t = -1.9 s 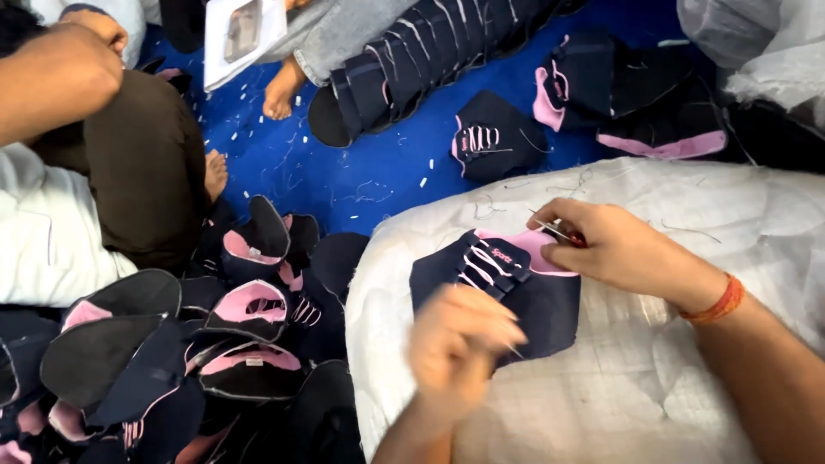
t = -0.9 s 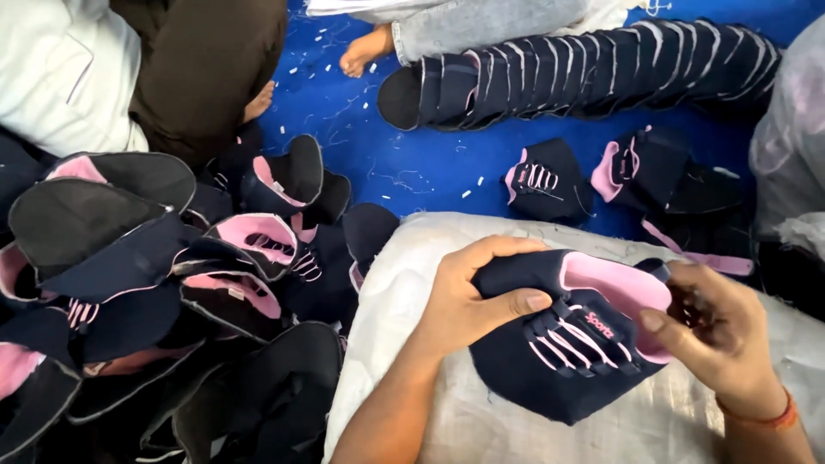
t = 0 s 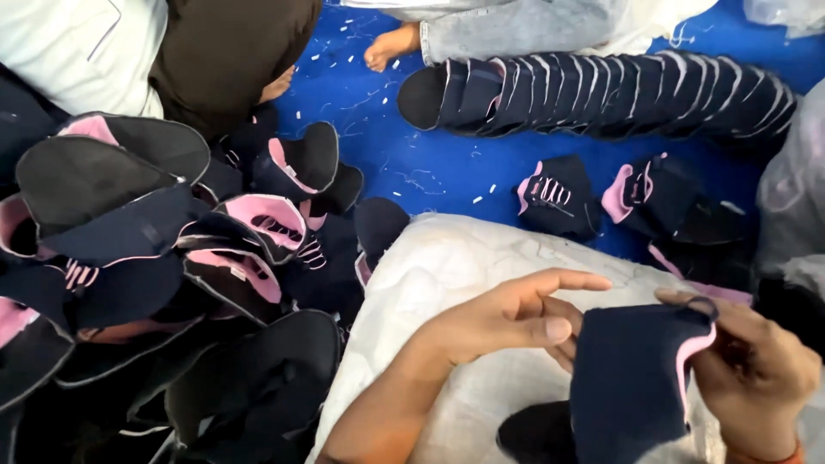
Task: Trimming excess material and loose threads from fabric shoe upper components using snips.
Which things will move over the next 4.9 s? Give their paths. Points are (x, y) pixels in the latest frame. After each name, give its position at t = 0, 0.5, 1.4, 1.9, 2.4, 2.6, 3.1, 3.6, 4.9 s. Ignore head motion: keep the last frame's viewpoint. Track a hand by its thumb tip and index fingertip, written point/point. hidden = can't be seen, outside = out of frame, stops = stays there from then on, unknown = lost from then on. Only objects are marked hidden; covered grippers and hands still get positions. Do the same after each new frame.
red-handled thread snips: (737, 353) (736, 361) (671, 359) (730, 346) (795, 311) (733, 302) (729, 298) (706, 278) (769, 294)
navy shoe upper with pink lining: (625, 380) (618, 274) (588, 287) (617, 283) (644, 377) (641, 394) (636, 394) (617, 356) (625, 289)
left hand: (562, 326)/(606, 287) (575, 338)/(607, 291) (546, 282)/(539, 289) (532, 266)/(528, 256) (543, 308)/(559, 254) (603, 364)/(617, 281) (595, 351)/(615, 277) (644, 400)/(673, 390) (661, 389)/(644, 350)
right hand: (689, 322)/(706, 301) (675, 336)/(710, 295) (609, 351)/(631, 307) (668, 334)/(684, 298) (766, 307)/(711, 286) (715, 301)/(666, 290) (705, 301)/(663, 286) (687, 281)/(651, 276) (745, 275)/(717, 257)

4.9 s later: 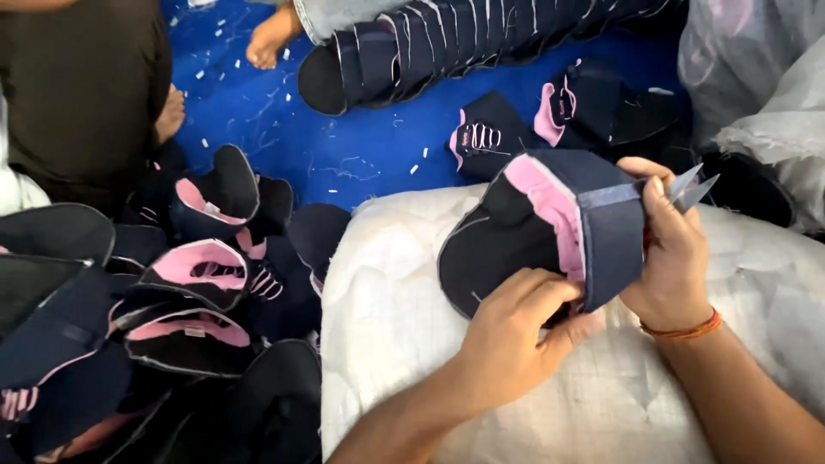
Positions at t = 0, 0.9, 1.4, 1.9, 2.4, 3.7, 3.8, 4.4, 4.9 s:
red-handled thread snips: (683, 193) (676, 191) outside outside hidden hidden (602, 100) (543, 172) (566, 166)
navy shoe upper with pink lining: (548, 235) (554, 231) outside hidden hidden hidden hidden hidden hidden
navy shoe upper with pink lining: (580, 104) (580, 104) (580, 104) (580, 104) (580, 104) (580, 104) (580, 104) (478, 124) (488, 116)
left hand: (599, 329)/(574, 296) (565, 312)/(551, 297) (533, 296)/(524, 298) (543, 295)/(536, 288) (545, 309)/(541, 304) unknown
right hand: (656, 182)/(627, 170) (624, 199)/(612, 172) outside outside outside (574, 82)/(572, 70) (580, 75)/(579, 66) (503, 178)/(502, 167) (524, 166)/(522, 159)

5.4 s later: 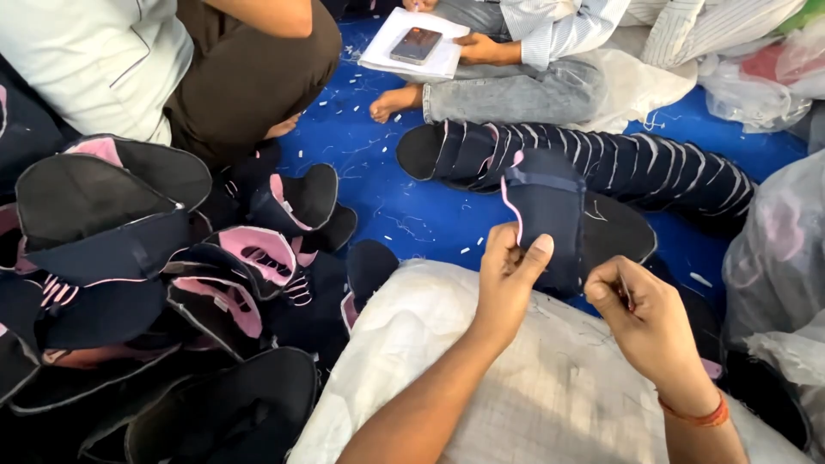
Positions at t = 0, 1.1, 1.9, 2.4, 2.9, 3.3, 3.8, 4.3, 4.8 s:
red-handled thread snips: (632, 303) (630, 302) (635, 294) (658, 275) (635, 291) (662, 293) (681, 282) (685, 296) (647, 310)
navy shoe upper with pink lining: (567, 222) (557, 231) (569, 225) (574, 204) (601, 218) (607, 242) (587, 238) (620, 242) (624, 227)
left hand: (545, 241)/(543, 231) (539, 232)/(540, 240) (542, 232)/(546, 236) (519, 224)/(521, 229) (549, 260)/(530, 227) (574, 300)/(589, 258) (619, 330)/(594, 310) (579, 275)/(575, 277) (556, 266)/(553, 259)
right hand: (590, 286)/(596, 292) (583, 280)/(595, 277) (597, 278)/(607, 286) (622, 267)/(615, 287) (611, 273)/(626, 275) (632, 269)/(642, 262) (636, 258)/(649, 273) (638, 267)/(656, 288) (603, 276)/(623, 294)

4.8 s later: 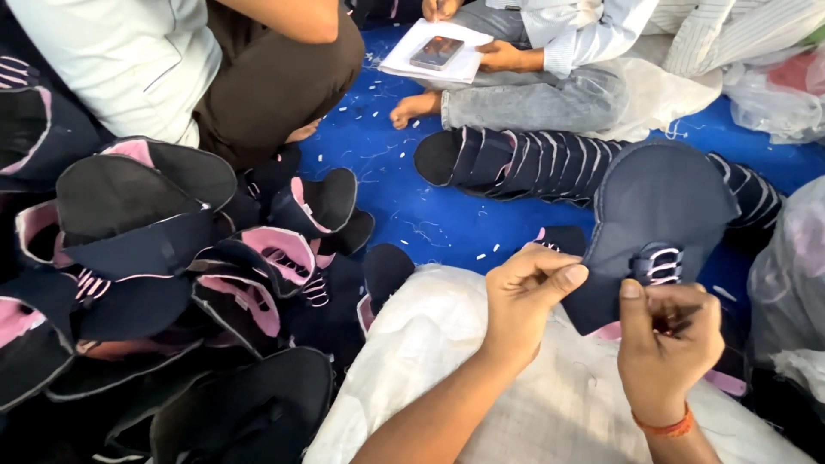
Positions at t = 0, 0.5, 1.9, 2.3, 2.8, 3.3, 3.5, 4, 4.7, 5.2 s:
red-handled thread snips: (675, 320) (606, 306) (679, 285) (732, 303) (799, 311) outside outside (752, 313) (761, 324) (751, 304)
navy shoe upper with pink lining: (648, 236) (594, 276) (577, 285) (611, 283) (669, 257) (703, 239) (695, 232) (626, 259) (627, 261) (616, 285)
left hand: (581, 273)/(578, 266) (550, 253)/(546, 263) (515, 246)/(516, 261) (483, 226)/(479, 242) (652, 361)/(656, 334) (526, 261)/(526, 259) (517, 251)/(504, 220) (524, 258)/(530, 219) (527, 268)/(539, 215) (556, 324)/(551, 238)
right hand: (629, 284)/(649, 303) (589, 323)/(610, 294) (629, 278)/(646, 278) (669, 299)/(685, 296) (733, 281)/(749, 287) (789, 281)/(795, 291) (790, 279)/(793, 305) (698, 296)/(706, 314) (708, 295)/(711, 302) (698, 286)/(718, 292)

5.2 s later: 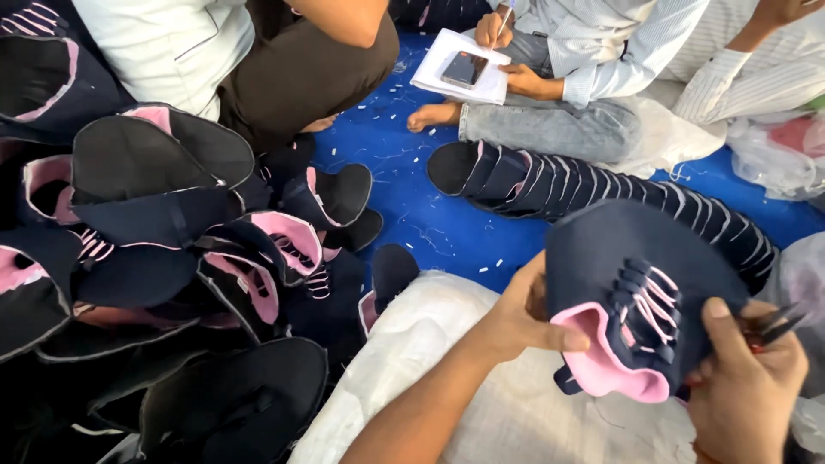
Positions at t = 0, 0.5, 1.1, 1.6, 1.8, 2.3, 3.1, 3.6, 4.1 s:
red-handled thread snips: (767, 329) (691, 328) outside outside outside outside outside outside outside
navy shoe upper with pink lining: (638, 299) (581, 278) (660, 330) outside outside outside outside outside outside
left hand: (582, 329)/(579, 248) (566, 268)/(564, 235) (592, 292)/(572, 235) (675, 441)/(706, 391) (658, 448)/(683, 412) outside (668, 429)/(663, 406) (636, 423)/(650, 421) outside
right hand: (716, 308)/(734, 315) (635, 316)/(661, 301) (794, 336)/(785, 326) unknown

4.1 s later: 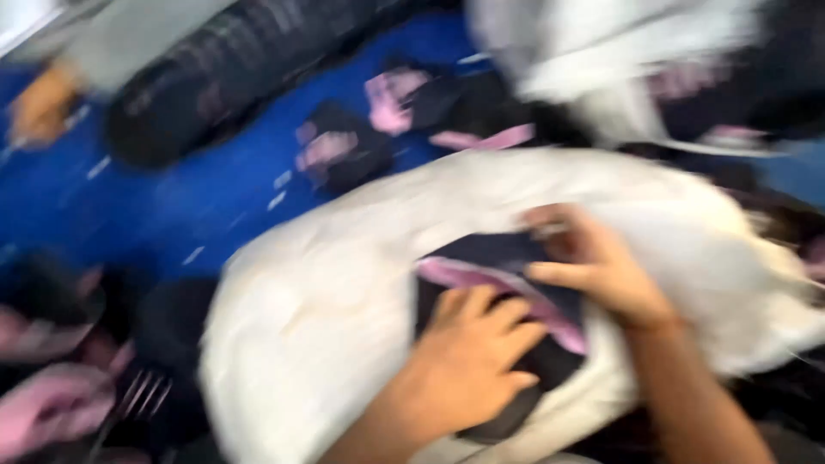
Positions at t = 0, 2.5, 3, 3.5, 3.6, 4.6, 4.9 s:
red-handled thread snips: (554, 232) (451, 100) (483, 102) (528, 104) (547, 140) (564, 127) (554, 132)
navy shoe upper with pink lining: (410, 97) (408, 107) (451, 118) (454, 187) (473, 203) (474, 174) (465, 175)
right hand: (531, 273)/(528, 230) (428, 124)/(432, 113) (506, 60)/(490, 59) (513, 142)/(493, 113) (514, 176)/(490, 149) (517, 152)/(506, 128) (506, 158)/(495, 138)

